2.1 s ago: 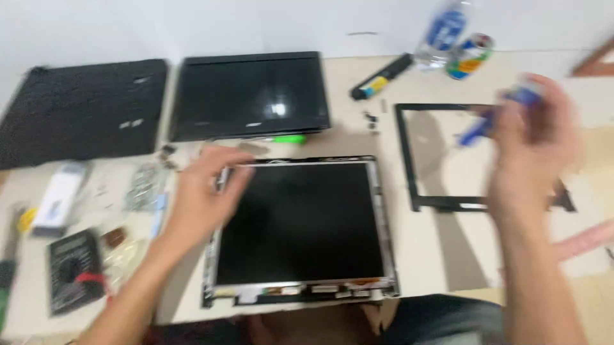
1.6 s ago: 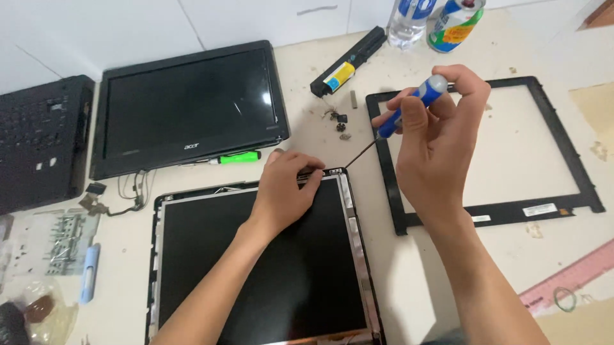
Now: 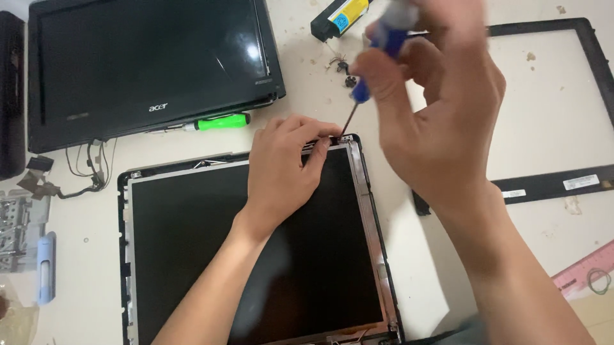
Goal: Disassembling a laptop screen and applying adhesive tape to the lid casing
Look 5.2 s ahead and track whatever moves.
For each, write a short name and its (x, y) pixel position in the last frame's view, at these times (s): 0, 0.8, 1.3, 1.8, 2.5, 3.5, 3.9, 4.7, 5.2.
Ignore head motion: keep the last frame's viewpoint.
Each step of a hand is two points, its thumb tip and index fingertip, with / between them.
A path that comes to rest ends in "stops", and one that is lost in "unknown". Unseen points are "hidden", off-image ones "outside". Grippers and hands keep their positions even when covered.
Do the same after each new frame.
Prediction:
blue-handled screwdriver: (369, 79) hidden hidden (394, 70) (387, 78) (389, 92) (397, 67) (411, 58) (437, 56)
left hand: (324, 139)/(341, 135) (326, 136)/(341, 133) (328, 137)/(344, 137) (328, 140)/(335, 135) (329, 141)/(336, 133) (328, 140)/(339, 134) (327, 140)/(339, 133) (341, 138)/(337, 135) (93, 186)/(114, 164)

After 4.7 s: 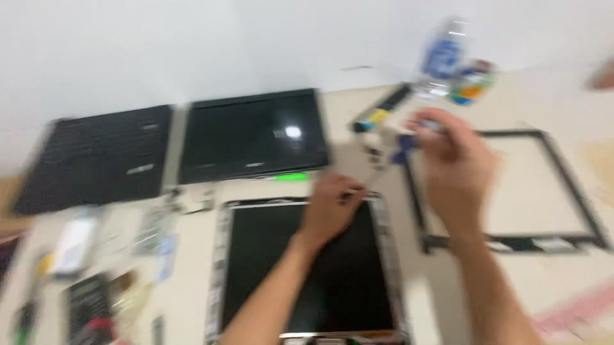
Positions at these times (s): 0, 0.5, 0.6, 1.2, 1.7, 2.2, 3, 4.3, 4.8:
blue-handled screwdriver: (404, 149) (427, 148) (428, 149) (469, 171) (510, 218) (505, 219) (438, 276) (417, 277) (419, 273)
silver-edged LCD panel: (307, 268) (307, 268) (307, 268) (307, 268) (307, 268) (307, 268) (307, 268) (309, 262) (300, 255)
narrow inverter circuit board: (329, 344) (329, 344) (329, 344) (329, 344) (329, 344) (329, 344) (329, 344) outside outside
left hand: (368, 192)/(365, 191) (228, 200)/(241, 189) (165, 217)/(177, 200) (163, 253)/(165, 235) (393, 342)/(407, 330) outside outside (227, 294)/(221, 303) (233, 275)/(238, 284)
right hand: (424, 130)/(422, 118) (457, 121)/(452, 114) (461, 121)/(457, 111) (512, 135)/(511, 120) (495, 189)/(471, 181) (492, 202)/(467, 197) (392, 263)/(411, 276) (388, 276)/(395, 279) (389, 276)/(396, 276)

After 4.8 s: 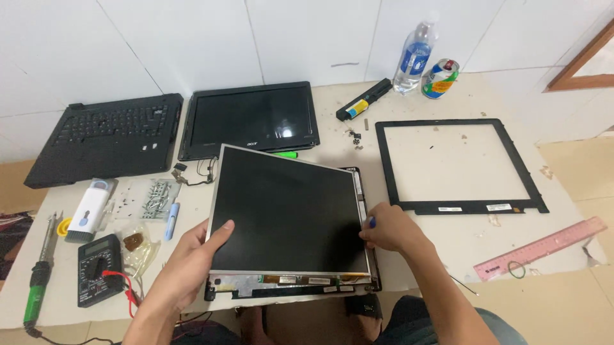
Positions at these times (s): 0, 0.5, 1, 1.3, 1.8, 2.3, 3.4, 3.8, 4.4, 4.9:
blue-handled screwdriver: (389, 233) (396, 231) (426, 284) (409, 274) (396, 284) (388, 285) (344, 282) (343, 283) (333, 278) (343, 270)
silver-edged LCD panel: (288, 215) (270, 198) (231, 178) (228, 200) (275, 228) (279, 227) (278, 228) stops
narrow inverter circuit board: (317, 280) (304, 272) (261, 249) (220, 316) (263, 316) hidden hidden hidden hidden hidden
left hand: (232, 222)/(235, 232) (206, 211)/(206, 204) (144, 209)/(155, 203) (144, 231)/(153, 224) (212, 244)/(214, 248) (219, 242)/(198, 261) (218, 260)/(214, 271) (219, 258)/(220, 257) (262, 283)/(266, 274) (270, 284)/(271, 276)
right hand: (364, 236)/(370, 236) (360, 227)/(374, 243) (339, 233)/(337, 196) (324, 249)/(314, 226) (347, 265)/(333, 266) (350, 276)/(325, 272) (289, 285)/(287, 281) (283, 287)/(286, 281) (284, 283)/(281, 285) (290, 279)/(285, 279)

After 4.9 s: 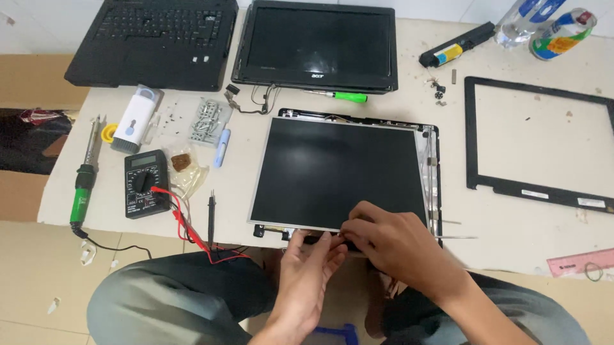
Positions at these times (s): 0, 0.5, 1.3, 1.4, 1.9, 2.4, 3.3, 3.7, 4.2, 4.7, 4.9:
blue-handled screwdriver: (417, 238) (417, 233) (362, 227) (357, 229) (405, 246) (408, 194) (388, 180) (387, 181) (383, 175) (364, 191) (372, 185)
left hand: (327, 235)/(326, 226) (328, 236)/(323, 224) (324, 227)/(325, 227) (323, 226)/(326, 227) (322, 230)/(323, 230) (322, 234)/(323, 236) stops
right hand: (353, 235)/(347, 233) (361, 236)/(358, 239) (345, 234)/(346, 235) (346, 235)/(346, 237) (342, 245)/(349, 248) (409, 163)/(394, 160) (373, 167)/(357, 170) (372, 169)/(356, 171) (367, 163)/(355, 164) (359, 166)/(351, 146) (379, 164)/(365, 148)

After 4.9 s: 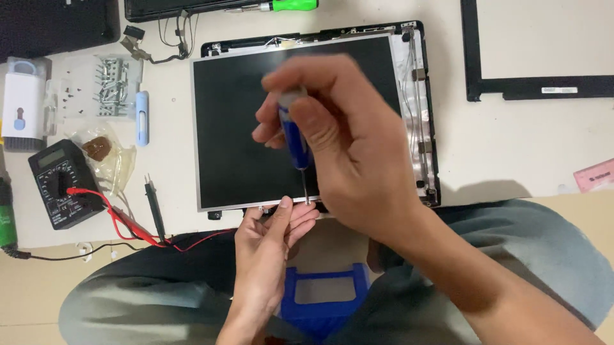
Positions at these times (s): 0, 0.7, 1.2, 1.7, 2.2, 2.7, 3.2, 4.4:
blue-handled screwdriver: (297, 146) (304, 142) (306, 136) (307, 144) (304, 131) (305, 134) (302, 148) (312, 139)
right hand: (297, 107)/(272, 82) (271, 145)/(278, 104) (264, 139)/(265, 89) (307, 108)/(280, 52) (272, 139)/(266, 100) (261, 141)/(269, 93) (291, 122)/(270, 56) (300, 113)/(284, 59)

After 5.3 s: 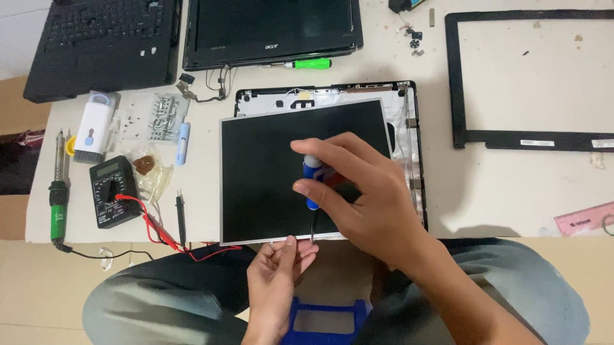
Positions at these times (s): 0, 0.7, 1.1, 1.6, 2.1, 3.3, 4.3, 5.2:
blue-handled screwdriver: (313, 187) (299, 197) (305, 200) (303, 204) (320, 188) (388, 153) (503, 254) (397, 270)
narrow inverter circuit board: hidden hidden hidden hidden (334, 251) (334, 251) (382, 255) (374, 253)
left hand: (290, 238)/(298, 242) (299, 249)/(297, 243) (308, 253)/(302, 251) (305, 251)/(311, 251) (309, 253)/(311, 247) (128, 135)/(134, 131) (378, 263)/(383, 256) (369, 258)/(370, 257)
right hand: (300, 184)/(296, 144) (292, 208)/(280, 169) (304, 195)/(289, 157) (304, 197)/(294, 155) (330, 172)/(325, 129) (413, 129)/(418, 86) (536, 216)/(540, 218) (373, 250)/(368, 253)

